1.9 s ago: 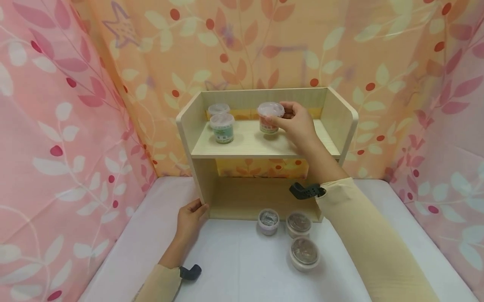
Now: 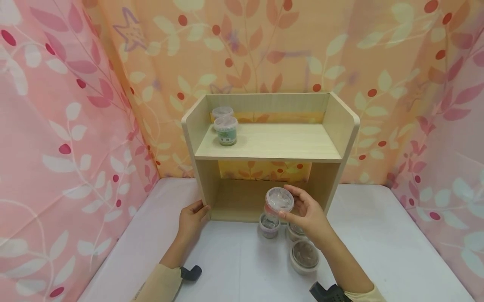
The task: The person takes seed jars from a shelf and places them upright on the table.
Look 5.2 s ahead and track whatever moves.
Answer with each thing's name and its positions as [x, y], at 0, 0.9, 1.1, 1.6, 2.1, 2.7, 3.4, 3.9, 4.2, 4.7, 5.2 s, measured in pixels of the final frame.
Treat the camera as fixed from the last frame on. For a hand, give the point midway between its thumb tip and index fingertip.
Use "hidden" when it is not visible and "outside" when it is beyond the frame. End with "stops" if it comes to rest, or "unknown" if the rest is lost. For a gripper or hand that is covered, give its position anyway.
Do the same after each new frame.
seed jar with red label: [278, 204] [267, 232] [265, 235] [263, 244] [268, 247] [271, 250] stops
right hand: [281, 201] [267, 232] [265, 235] [261, 241] [265, 246] [269, 251] [273, 239] [257, 185] [244, 149] [231, 124] [223, 124]

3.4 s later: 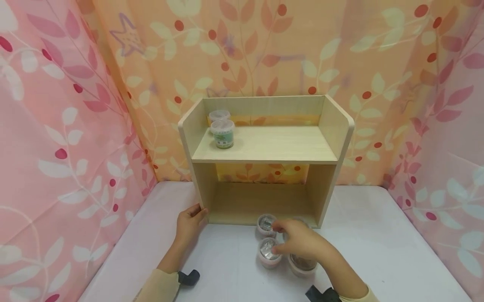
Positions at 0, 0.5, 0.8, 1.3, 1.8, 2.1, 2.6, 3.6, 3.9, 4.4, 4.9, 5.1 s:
seed jar with green label: [223, 134] [223, 134] [223, 134] [223, 134] [223, 134] [224, 135] [229, 140] [226, 187] [226, 196] [226, 209] [225, 219] [226, 222]
right hand: [270, 241] [253, 187] [240, 151] [228, 127] [219, 127] [221, 125] [227, 130] [225, 181] [226, 192] [225, 206] [225, 218] [225, 221]

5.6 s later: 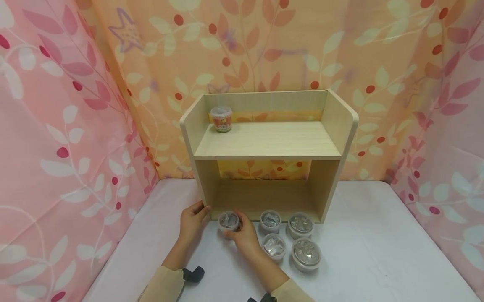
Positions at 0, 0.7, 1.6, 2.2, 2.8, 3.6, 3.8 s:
right hand: [228, 223] [230, 222] [229, 207] [230, 183] [236, 128] [227, 112] [222, 113]

